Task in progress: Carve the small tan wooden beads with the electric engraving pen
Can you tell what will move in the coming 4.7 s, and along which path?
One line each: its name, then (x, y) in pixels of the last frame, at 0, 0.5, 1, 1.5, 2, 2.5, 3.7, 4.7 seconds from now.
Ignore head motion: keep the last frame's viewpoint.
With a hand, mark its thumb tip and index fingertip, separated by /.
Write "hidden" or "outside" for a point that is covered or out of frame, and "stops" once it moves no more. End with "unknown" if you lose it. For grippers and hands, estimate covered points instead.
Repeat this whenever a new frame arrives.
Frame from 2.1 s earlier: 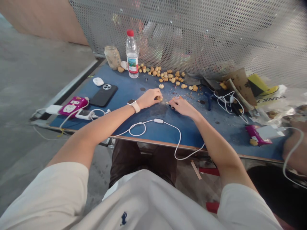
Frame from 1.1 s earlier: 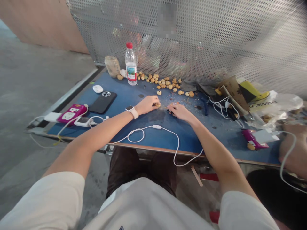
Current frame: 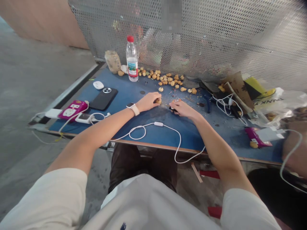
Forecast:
black electric engraving pen: (175, 111) (173, 106) (172, 106) (171, 106) (172, 107) (172, 107) (171, 108) hidden
right hand: (167, 103)/(172, 112) (166, 102)/(168, 110) (164, 103)/(166, 110) (165, 103)/(166, 111) stops

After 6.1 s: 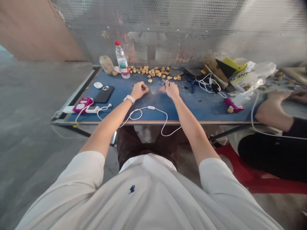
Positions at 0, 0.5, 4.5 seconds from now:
black electric engraving pen: (166, 86) (163, 88) (175, 94)
right hand: (164, 79)/(164, 87) (159, 91)/(162, 91) unknown

